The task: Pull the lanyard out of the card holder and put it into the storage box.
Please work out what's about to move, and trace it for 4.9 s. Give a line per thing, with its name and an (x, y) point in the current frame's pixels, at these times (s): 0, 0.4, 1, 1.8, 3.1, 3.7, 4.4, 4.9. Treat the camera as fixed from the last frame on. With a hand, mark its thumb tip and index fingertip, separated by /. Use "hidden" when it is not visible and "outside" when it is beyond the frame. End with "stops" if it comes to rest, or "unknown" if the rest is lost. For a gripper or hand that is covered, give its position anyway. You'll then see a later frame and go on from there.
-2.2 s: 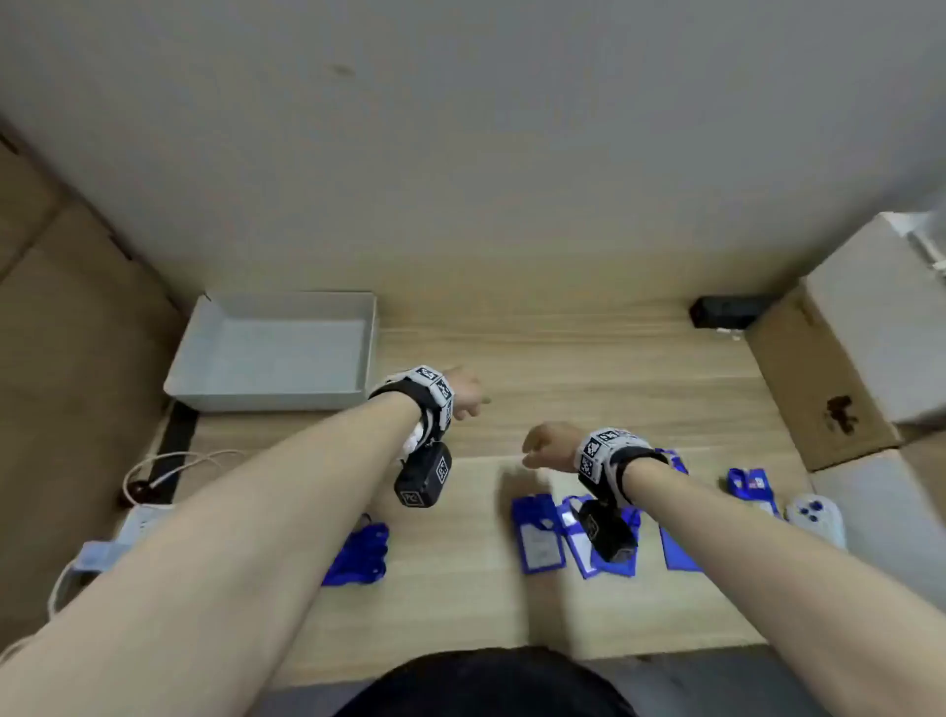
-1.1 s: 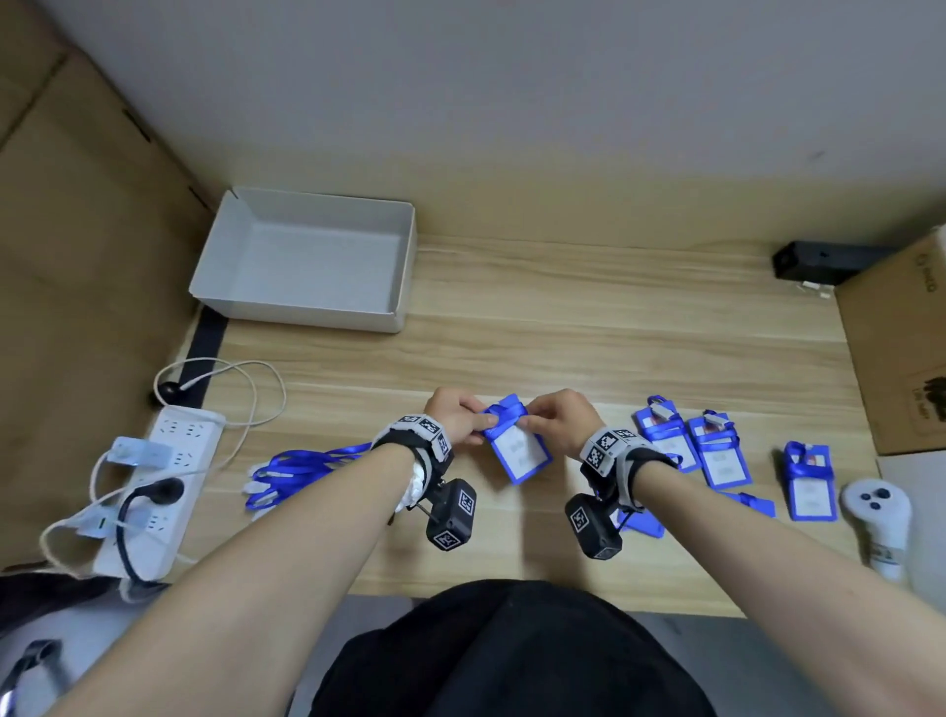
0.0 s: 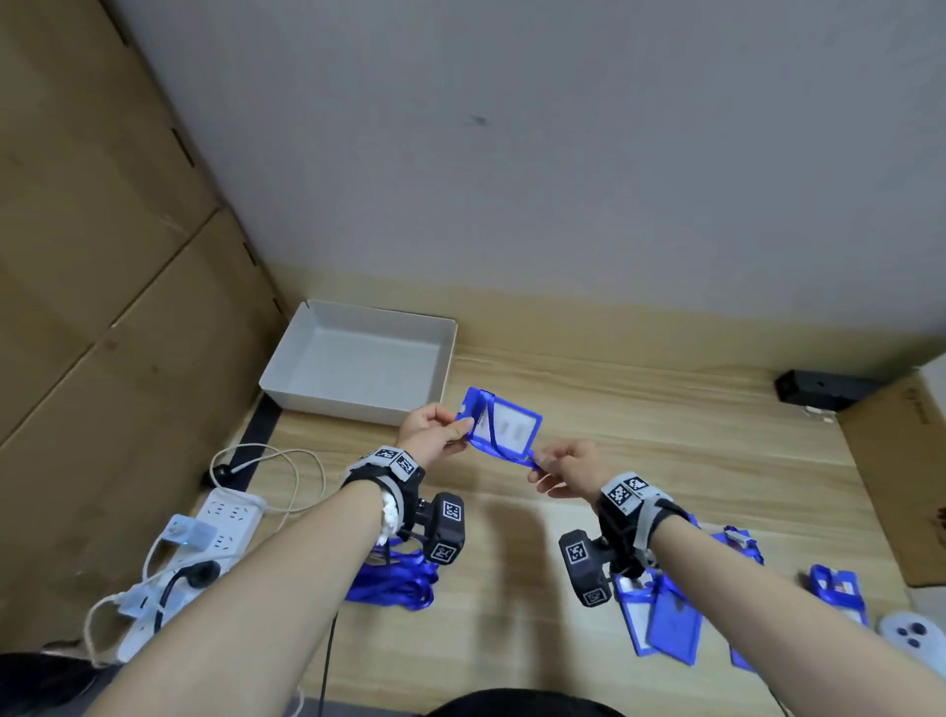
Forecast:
blue card holder: (501, 426) (485, 441) (523, 502) (501, 503) (482, 531) (511, 535) (491, 583) (491, 583)
blue lanyard: (492, 424) (533, 465) (533, 482) (579, 511) (561, 534) (566, 535) (560, 545) (523, 516)
left hand: (470, 425)/(453, 425) (464, 430)/(452, 427) (518, 481)/(509, 477) (509, 469)/(515, 461) (528, 499)/(520, 502) (518, 516)/(521, 503) (518, 507)/(520, 516) (465, 480)/(461, 489)
right hand: (537, 458)/(534, 466) (573, 484)/(572, 497) (535, 477)/(541, 493) (599, 499)/(579, 494) (539, 489)/(551, 510) (546, 501)/(556, 520) (536, 514)/(540, 527) (517, 493)/(520, 511)

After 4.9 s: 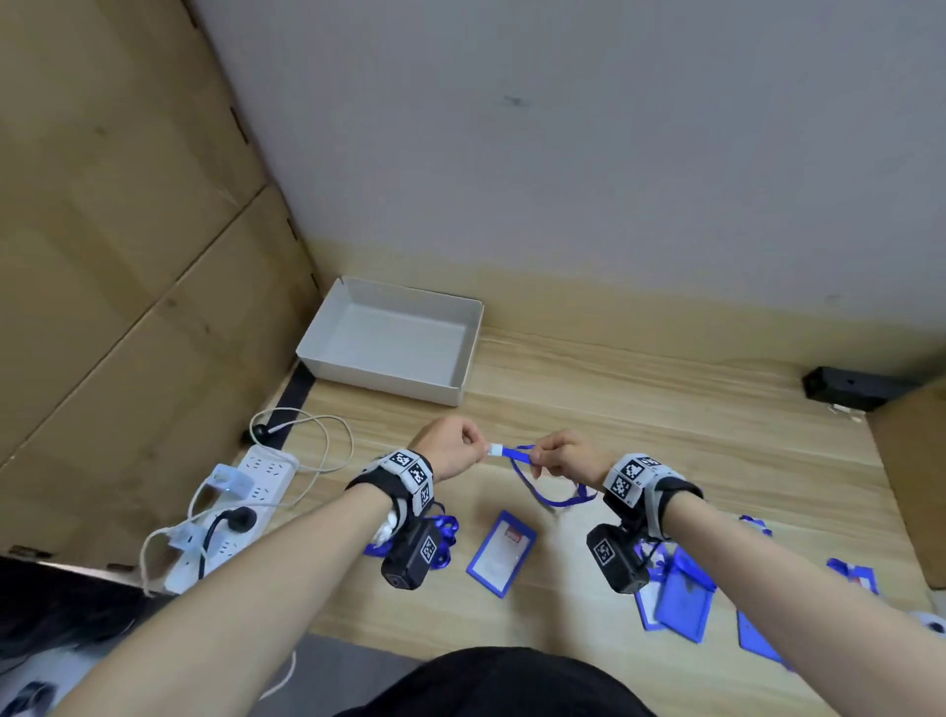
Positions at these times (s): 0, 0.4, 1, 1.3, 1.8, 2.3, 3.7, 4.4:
blue lanyard: (541, 482) (454, 404) (417, 397) (464, 391) (560, 475) (561, 483) (461, 390) (407, 302)
left hand: (487, 447)/(482, 455) (349, 394)/(348, 403) (367, 318)/(362, 326) (366, 335)/(365, 340) (515, 466)/(511, 473) (539, 488)/(519, 473) (405, 391)/(399, 383) (350, 288)/(362, 290)
right hand: (536, 462)/(538, 478) (486, 402)/(480, 421) (376, 362)/(398, 374) (425, 332)/(452, 356) (565, 445)/(583, 468) (584, 478)/(597, 494) (513, 402)/(520, 405) (461, 310)/(454, 313)

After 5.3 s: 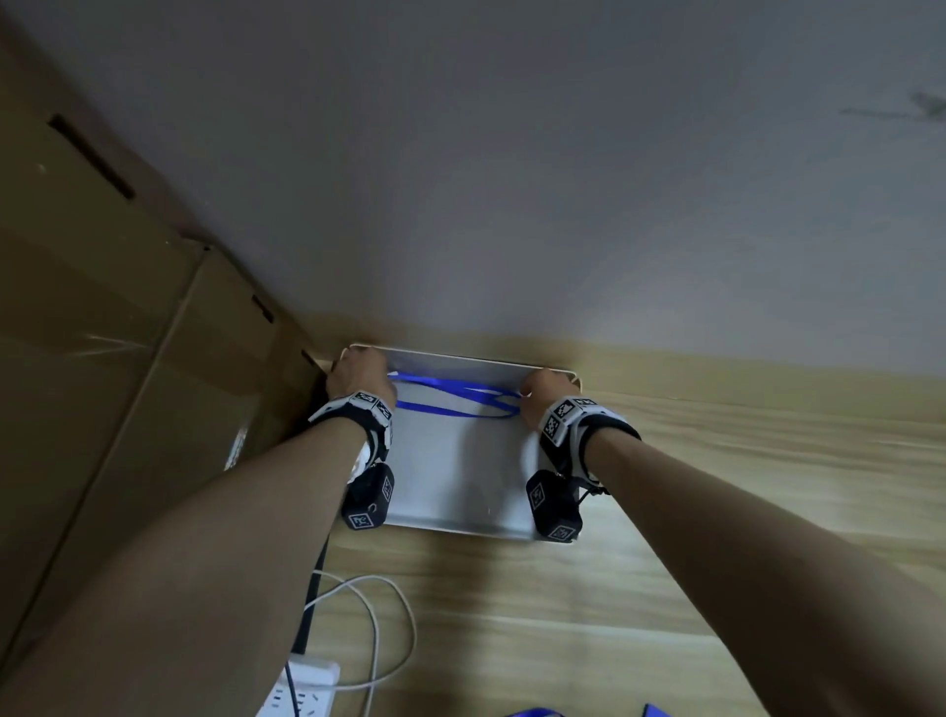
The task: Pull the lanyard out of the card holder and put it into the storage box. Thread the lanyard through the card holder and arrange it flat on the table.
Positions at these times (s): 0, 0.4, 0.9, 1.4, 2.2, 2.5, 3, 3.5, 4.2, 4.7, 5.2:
blue lanyard: hidden hidden hidden hidden hidden (504, 709) (541, 658) (647, 601) (737, 651) (734, 682) (793, 621)
left hand: (379, 385)/(372, 377) (389, 394)/(393, 395) (391, 403)/(384, 413) (421, 419)/(416, 437) outside outside/(461, 713) (470, 658)/(454, 692) (501, 598)/(488, 633) (627, 617)/(633, 609) (714, 624)/(700, 587) (674, 583)/(671, 593)
right hand: (529, 396)/(524, 393) (517, 417)/(507, 422) (504, 413)/(498, 403) (559, 446)/(551, 448) outside/(540, 710) (541, 706)/(533, 701) (605, 674)/(620, 684) (778, 600)/(785, 634) (839, 647)/(836, 610) (748, 640)/(724, 590) (787, 624)/(834, 667)

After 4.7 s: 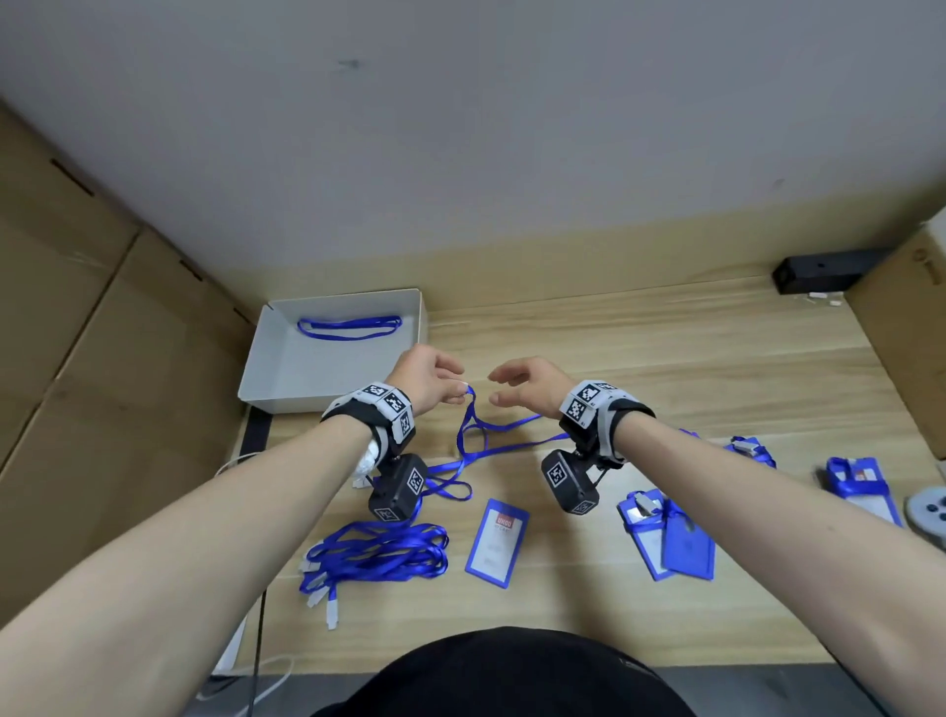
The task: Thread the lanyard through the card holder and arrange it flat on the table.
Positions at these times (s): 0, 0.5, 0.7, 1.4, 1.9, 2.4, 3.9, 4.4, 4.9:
blue card holder: (498, 543) (498, 543) (498, 543) (498, 543) (498, 543) (498, 543) (504, 503) (501, 501) (492, 491)
blue lanyard: (488, 429) (505, 375) (527, 374) (547, 401) (560, 417) (571, 423) (611, 421) stops
blue lanyard: (443, 485) (464, 471) stops
left hand: (459, 388)/(458, 374) (437, 372)/(434, 376) (421, 380)/(414, 389) (502, 385)/(506, 384) (496, 382)/(494, 379) (501, 392)/(501, 385) (494, 509)/(492, 504) (491, 505)/(490, 498) (485, 493)/(489, 484)
right hand: (491, 400)/(489, 382) (496, 374)/(514, 384) (528, 366)/(545, 385) (521, 379)/(519, 404) (509, 388)/(513, 398) (517, 387)/(519, 397) (536, 486)/(528, 489) (536, 486)/(531, 484) (538, 491)/(529, 481)

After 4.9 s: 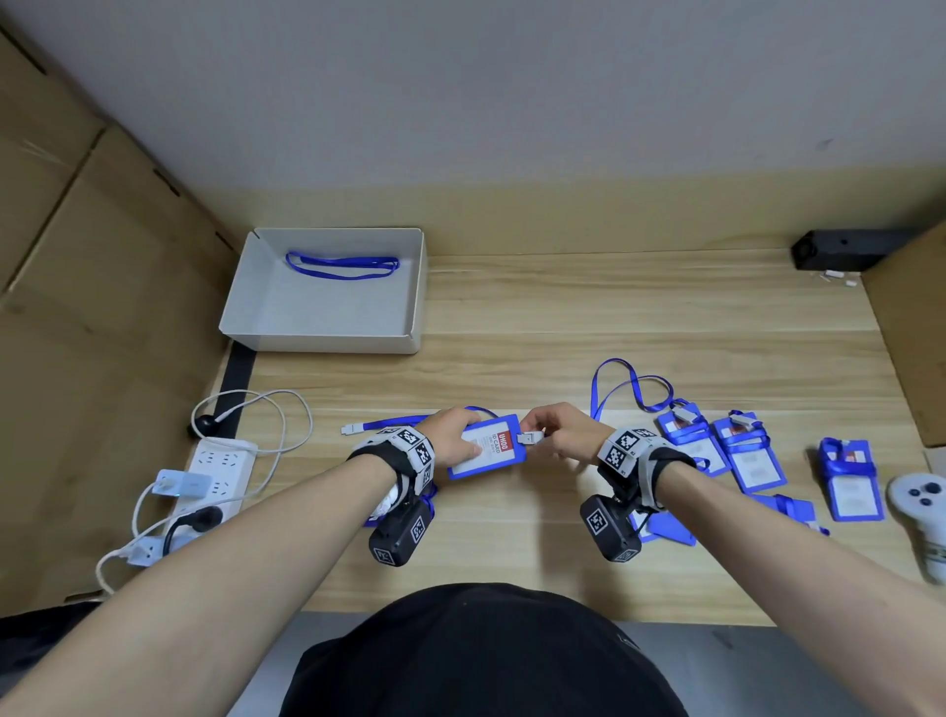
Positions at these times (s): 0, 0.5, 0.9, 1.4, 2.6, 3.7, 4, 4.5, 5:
blue card holder: (485, 446) (484, 421) (492, 382) (479, 270) (455, 270) stops
blue lanyard: (618, 380) (618, 377) (613, 370) (601, 364) (547, 278) (608, 281) (613, 274) (562, 278) (571, 280)
left hand: (478, 448)/(483, 439) (477, 426)/(468, 416) (475, 385)/(467, 358) (461, 295)/(460, 278) (472, 293)/(450, 271) (480, 299)/(457, 271) (481, 298)/(457, 271) (483, 301)/(456, 271) (503, 285)/(488, 272)
right hand: (533, 450)/(524, 439) (528, 423)/(529, 423) (534, 383)/(529, 382) (509, 275)/(505, 275) (582, 266)/(575, 276) (495, 275)/(504, 283) (524, 276)/(520, 287) (607, 275)/(599, 284) (615, 274)/(614, 284)

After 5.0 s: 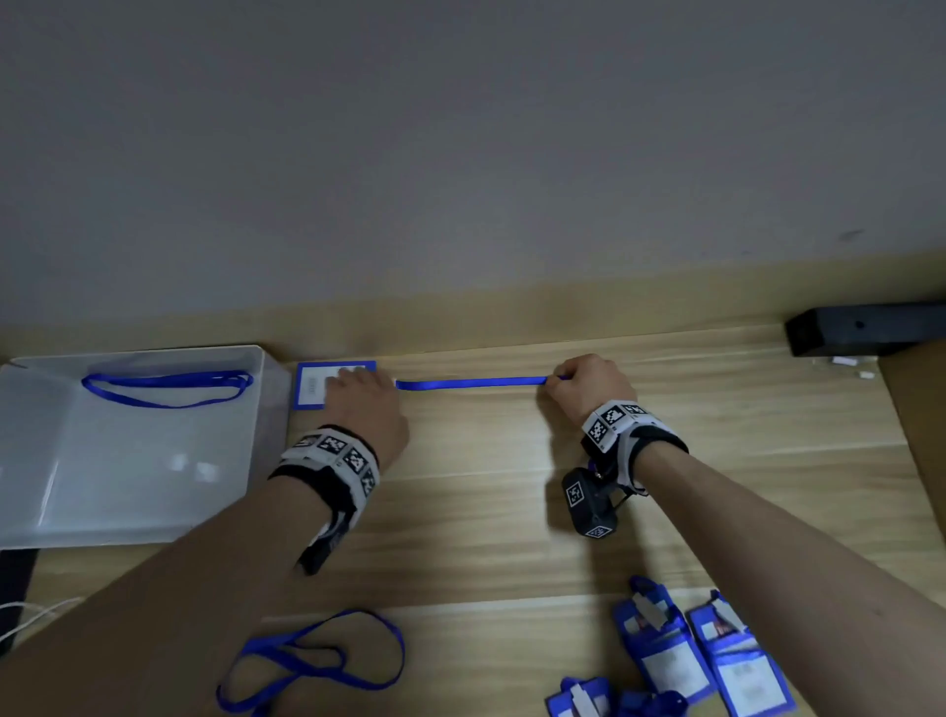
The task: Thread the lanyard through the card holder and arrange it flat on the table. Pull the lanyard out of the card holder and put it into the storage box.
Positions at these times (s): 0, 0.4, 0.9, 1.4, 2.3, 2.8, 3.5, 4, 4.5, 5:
blue lanyard: (495, 381) (524, 378) (549, 379) (565, 379) (578, 482) stops
blue card holder wrapped in its lanyard: (579, 701) (579, 701) (579, 701) (579, 701) (579, 701) (579, 701) (467, 634) (353, 643) (231, 645) (187, 605)
left hand: (392, 414)/(375, 387) (531, 435)/(515, 377) (534, 434)/(513, 376) (534, 435)/(513, 377) (570, 515)/(586, 497) outside/(574, 680) (423, 671)/(442, 638) (290, 664)/(313, 658) (155, 704)/(167, 619) (113, 622)/(141, 595)
right hand: (552, 380)/(552, 391) (554, 380)/(558, 392) (637, 373)/(634, 377) (683, 371)/(686, 378) (676, 522)/(667, 515) (642, 626)/(618, 605) (475, 679)/(462, 670) outside outside/(128, 638) outside

